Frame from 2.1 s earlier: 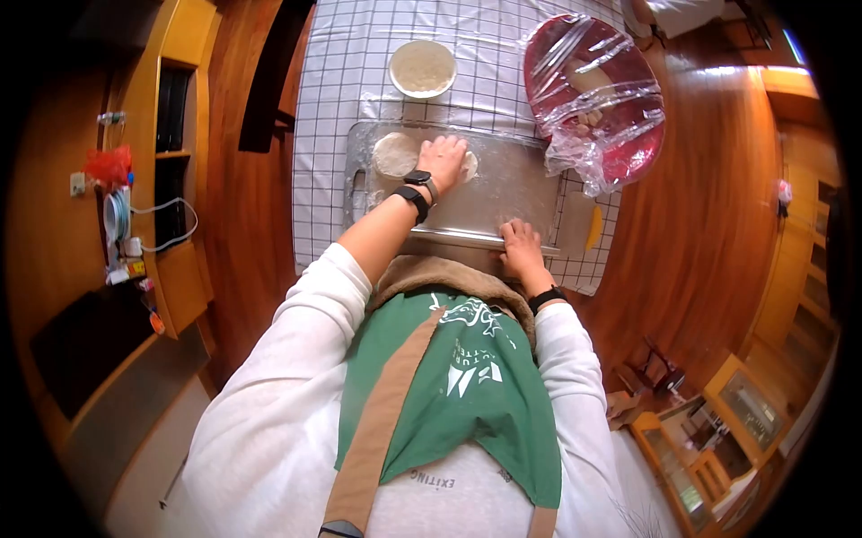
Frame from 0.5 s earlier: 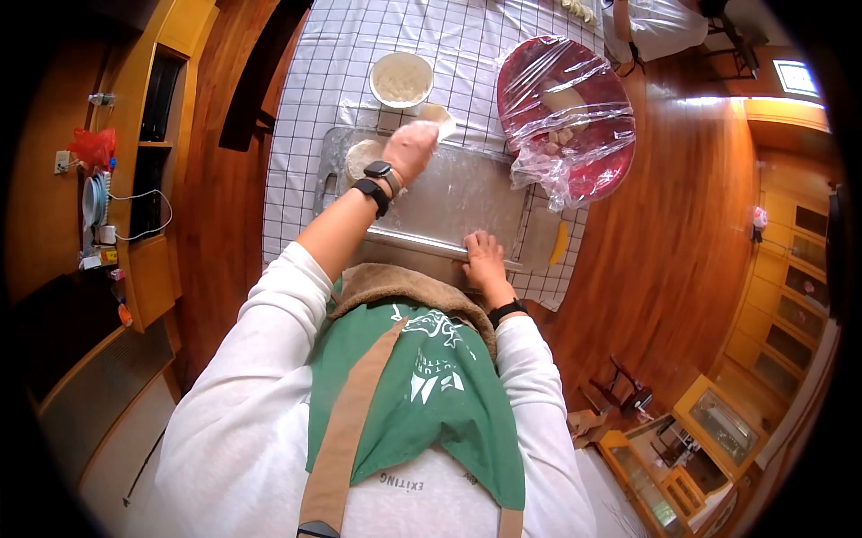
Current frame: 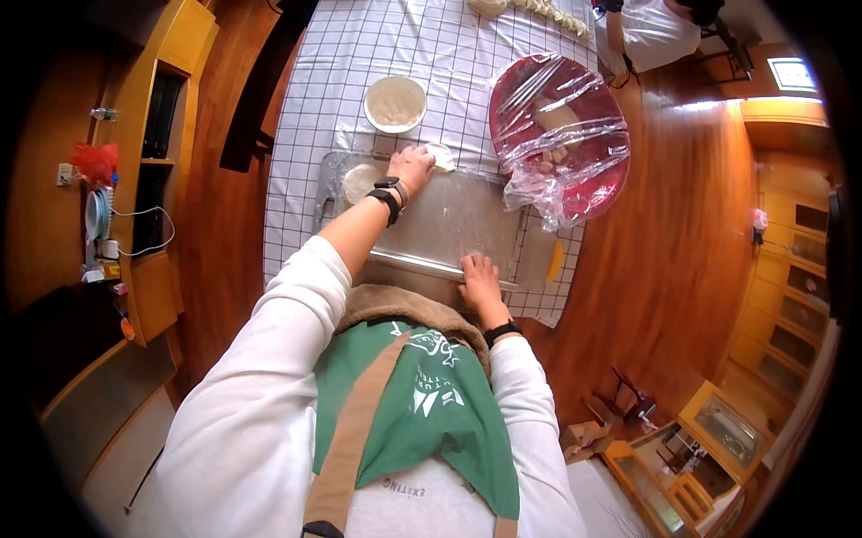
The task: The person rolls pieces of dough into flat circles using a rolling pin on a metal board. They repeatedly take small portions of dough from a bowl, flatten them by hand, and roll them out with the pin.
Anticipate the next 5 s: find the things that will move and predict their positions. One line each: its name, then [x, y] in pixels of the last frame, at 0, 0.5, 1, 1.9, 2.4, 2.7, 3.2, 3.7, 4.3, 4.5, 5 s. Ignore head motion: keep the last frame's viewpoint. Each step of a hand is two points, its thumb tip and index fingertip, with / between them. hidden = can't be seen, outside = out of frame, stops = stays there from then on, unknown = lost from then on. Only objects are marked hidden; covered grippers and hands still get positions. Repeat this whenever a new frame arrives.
flat round dough wrapper: [439, 157] [400, 97] [399, 115] [397, 102] [405, 101] [406, 102] [400, 153] [369, 188] stops
metal rolling pin: [434, 268] [434, 268] [434, 268] [434, 268] [434, 268] [427, 258] [423, 258] [420, 258] [418, 257] [418, 257] [430, 255]
left hand: [428, 167]/[428, 158] [399, 98]/[398, 93] [404, 119]/[395, 114] [406, 112]/[398, 100] [408, 99]/[398, 97] [402, 84]/[404, 84] [400, 144]/[409, 138] [363, 178]/[364, 165] [353, 181]/[353, 162] [360, 193]/[361, 169] [398, 253]/[414, 231]

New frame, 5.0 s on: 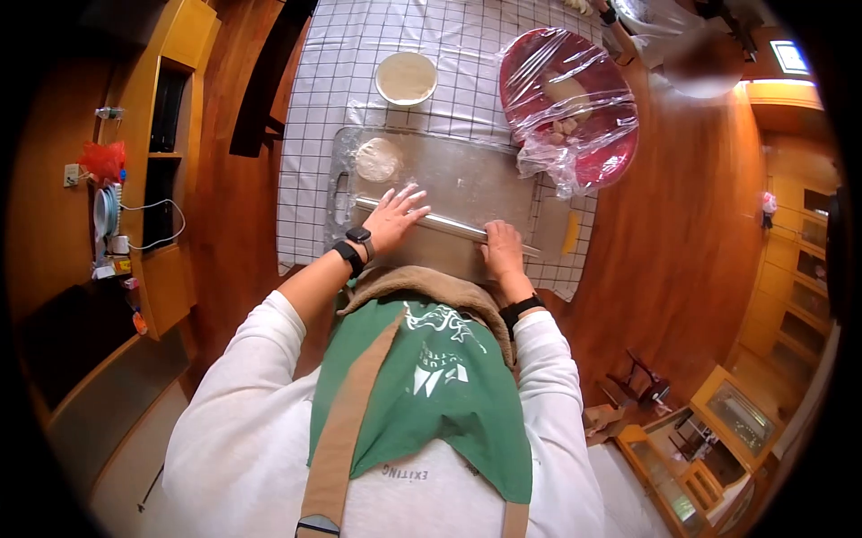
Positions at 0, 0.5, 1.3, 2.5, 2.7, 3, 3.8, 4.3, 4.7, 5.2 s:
small dough piece: hidden hidden hidden [592, 136] [591, 129] [586, 123] [483, 150] [405, 82] [405, 79] [423, 124]
metal rolling pin: [446, 225] [468, 225] [468, 225] [468, 225] [468, 225] [468, 225] [468, 225] [448, 220] stops
left hand: [413, 224]/[429, 201] [411, 226]/[416, 204] [420, 230]/[414, 205] [479, 169]/[484, 152] [463, 170]/[465, 154] [451, 174]/[452, 159] [479, 148]/[477, 143] [409, 81]/[403, 75] stops
right hand: [481, 244]/[485, 225] [565, 135]/[565, 129] [551, 120]/[559, 117] [597, 134]/[591, 129] [595, 124]/[585, 121] [594, 117]/[577, 115] [492, 150]/[486, 142] [493, 240]/[500, 215] [492, 242]/[493, 221] [493, 240]/[493, 221]

